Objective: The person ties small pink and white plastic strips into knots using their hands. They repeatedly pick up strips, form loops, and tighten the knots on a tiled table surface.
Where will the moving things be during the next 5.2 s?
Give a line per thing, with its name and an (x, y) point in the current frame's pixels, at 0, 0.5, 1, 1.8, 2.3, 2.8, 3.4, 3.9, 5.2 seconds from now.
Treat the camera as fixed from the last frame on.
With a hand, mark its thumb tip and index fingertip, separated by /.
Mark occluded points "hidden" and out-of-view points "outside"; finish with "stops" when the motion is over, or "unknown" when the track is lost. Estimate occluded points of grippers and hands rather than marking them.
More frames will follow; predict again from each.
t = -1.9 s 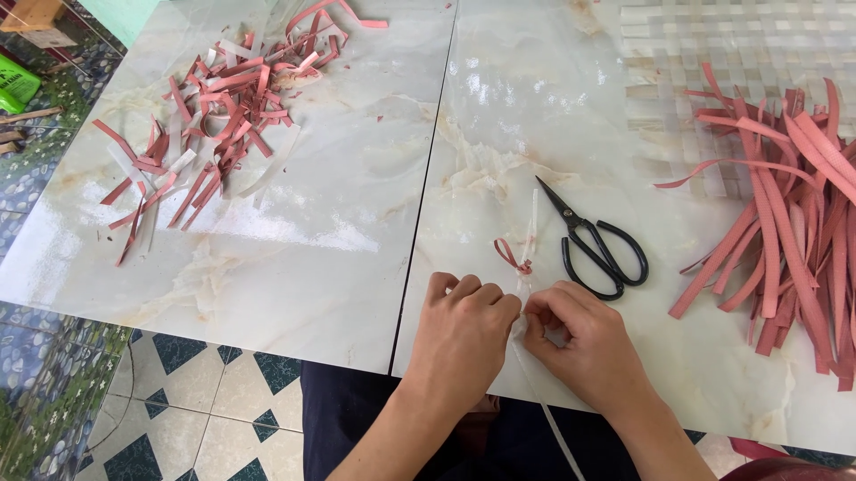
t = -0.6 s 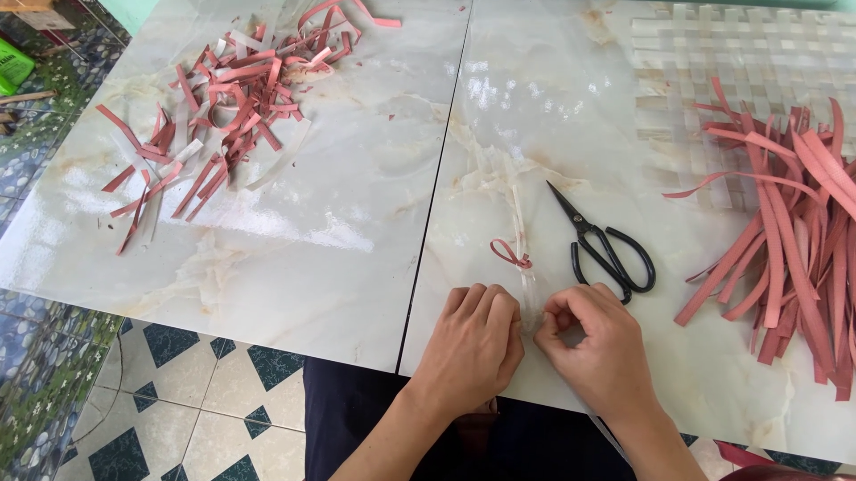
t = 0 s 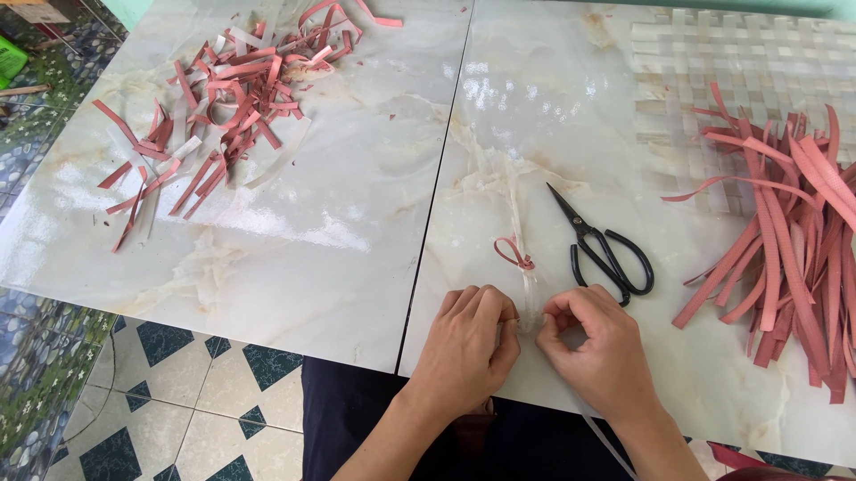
knotted white and pink plastic strip figure: (528, 283) (523, 286) (516, 286) (532, 284) (528, 284) (529, 284) (533, 286) (533, 285) (568, 294)
left hand: (507, 321)/(504, 323) (512, 322)/(507, 324) (525, 334)/(528, 310) (520, 319)/(520, 321) (510, 319)/(514, 325) (512, 321)/(514, 319) (512, 324)/(513, 324) (512, 324)/(513, 325) (561, 287)/(571, 256)
right hand: (553, 322)/(550, 324) (542, 327)/(540, 331) (538, 323)/(536, 327) (544, 329)/(550, 332) (543, 325)/(552, 330) (551, 326)/(559, 329) (558, 332)/(569, 333) (555, 333)/(569, 334) (562, 294)/(534, 321)

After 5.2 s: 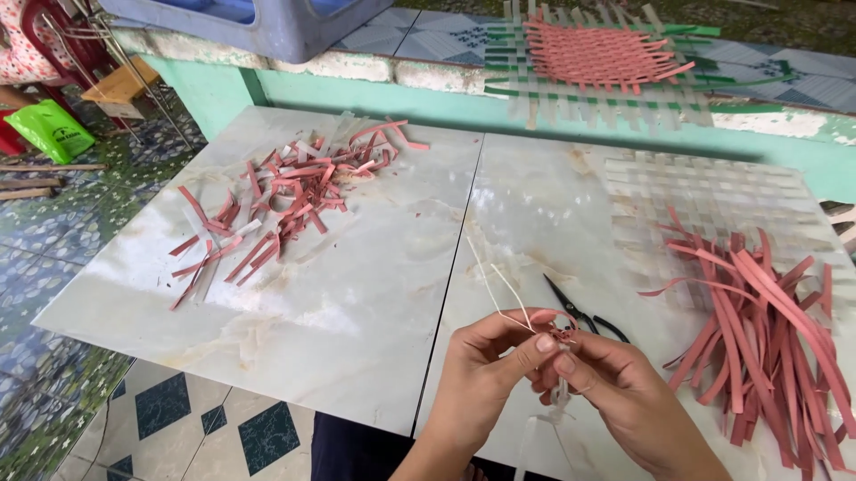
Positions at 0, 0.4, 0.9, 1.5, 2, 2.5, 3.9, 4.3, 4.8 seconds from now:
knotted white and pink plastic strip figure: (560, 351) (594, 328) (612, 321) (593, 348) (609, 354) (604, 357) (622, 342) (624, 339) (658, 299)
left hand: (554, 342)/(561, 321) (559, 307)/(573, 319) (587, 337)/(592, 317) (610, 311)/(593, 331) (588, 336)/(593, 339) (610, 346)/(582, 349) (617, 367)/(610, 377) (603, 364)/(591, 372) (518, 324)/(554, 312)
right hand: (556, 353)/(536, 376) (593, 322)/(574, 348) (610, 313)/(587, 345) (584, 359)/(575, 385) (600, 357)/(596, 389) (590, 367)/(591, 398) (623, 340)/(603, 356) (626, 339)/(597, 345) (662, 294)/(635, 305)

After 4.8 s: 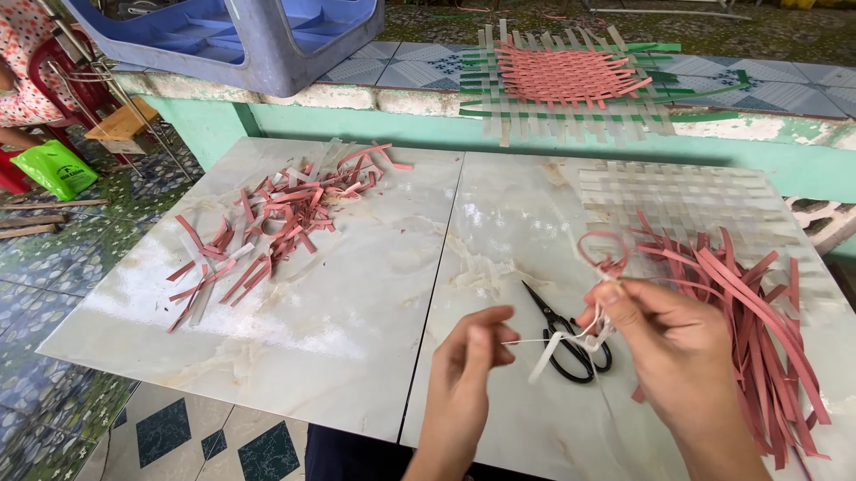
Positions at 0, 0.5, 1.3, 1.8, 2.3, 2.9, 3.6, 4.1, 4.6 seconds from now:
knotted white and pink plastic strip figure: (605, 294) (602, 282) (574, 299) (580, 299) (581, 298) (573, 305) (582, 305) (577, 310) (573, 307)
left hand: (479, 323)/(516, 312) (590, 397)/(585, 385) (562, 338)/(558, 347) (571, 365)/(565, 347) (569, 352)/(566, 348) (573, 359)/(559, 358) (551, 345)/(560, 353) (556, 353)/(564, 356) (530, 342)/(549, 343)
right hand: (606, 289)/(587, 301) (601, 270)/(581, 283) (573, 293)/(563, 323) (580, 294)/(565, 312) (582, 294)/(564, 307) (571, 299)/(558, 322) (581, 303)/(563, 307) (575, 307)/(562, 322) (571, 301)/(557, 315)

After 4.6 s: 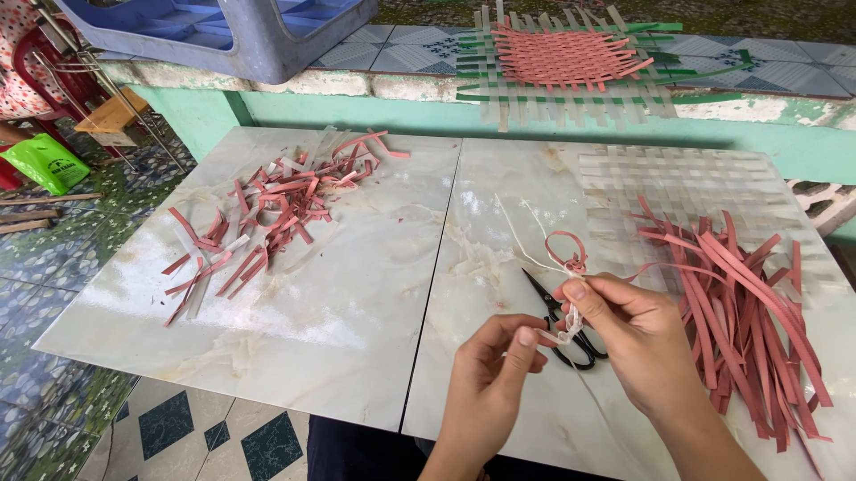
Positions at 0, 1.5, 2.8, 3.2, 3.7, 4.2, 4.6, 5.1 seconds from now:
knotted white and pink plastic strip figure: (574, 293) (597, 294) (517, 301) (515, 301) (502, 312) (542, 251) (544, 254) (546, 245)
left hand: (530, 329)/(549, 330) (439, 344)/(471, 344) (420, 369)/(455, 368) stops
right hand: (571, 287)/(557, 301) (609, 303)/(584, 283) (512, 322)/(515, 315) (513, 318)/(516, 310) (500, 325)/(501, 309) (545, 272)/(545, 253) (550, 269)/(536, 255) (542, 266)/(551, 250)

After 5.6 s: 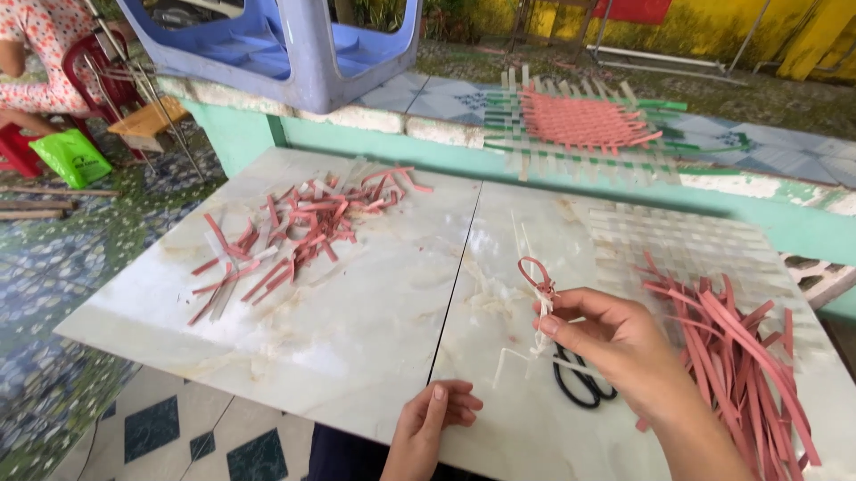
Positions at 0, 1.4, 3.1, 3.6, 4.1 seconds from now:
knotted white and pink plastic strip figure: (544, 307) (531, 301) (516, 335) stops
right hand: (541, 324)/(541, 318) (531, 311)/(522, 303) unknown

